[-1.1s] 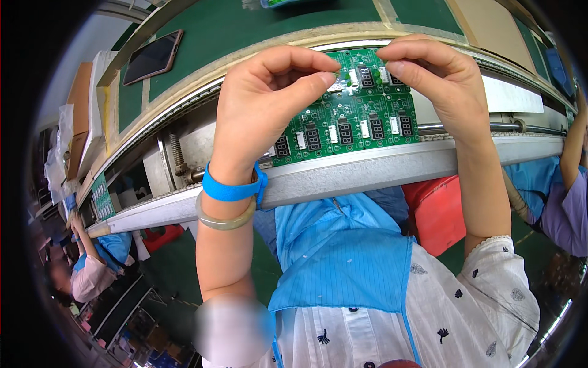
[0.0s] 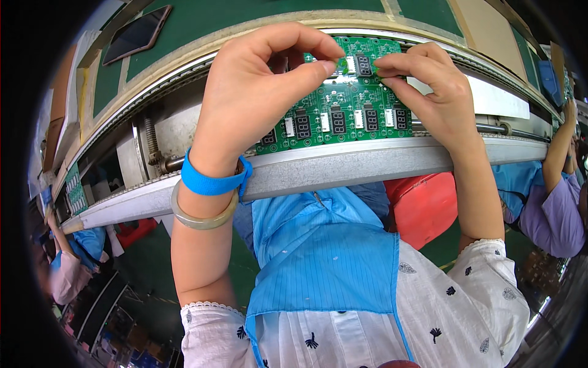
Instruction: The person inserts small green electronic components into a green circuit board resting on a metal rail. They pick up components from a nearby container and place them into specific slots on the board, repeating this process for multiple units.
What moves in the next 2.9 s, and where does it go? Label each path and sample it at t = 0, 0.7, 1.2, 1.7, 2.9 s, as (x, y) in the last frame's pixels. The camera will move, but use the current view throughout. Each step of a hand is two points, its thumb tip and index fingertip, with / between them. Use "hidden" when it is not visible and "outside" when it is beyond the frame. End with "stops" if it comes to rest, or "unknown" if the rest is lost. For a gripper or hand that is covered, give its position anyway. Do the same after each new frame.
left hand: (324, 70)/(330, 53) (328, 75)/(334, 56) (328, 79)/(340, 64) (333, 78)/(347, 71) (332, 78)/(351, 68)
right hand: (387, 78)/(378, 62) (393, 80)/(379, 54) (404, 78)/(399, 50) (406, 76)/(407, 55) (407, 79)/(406, 56)

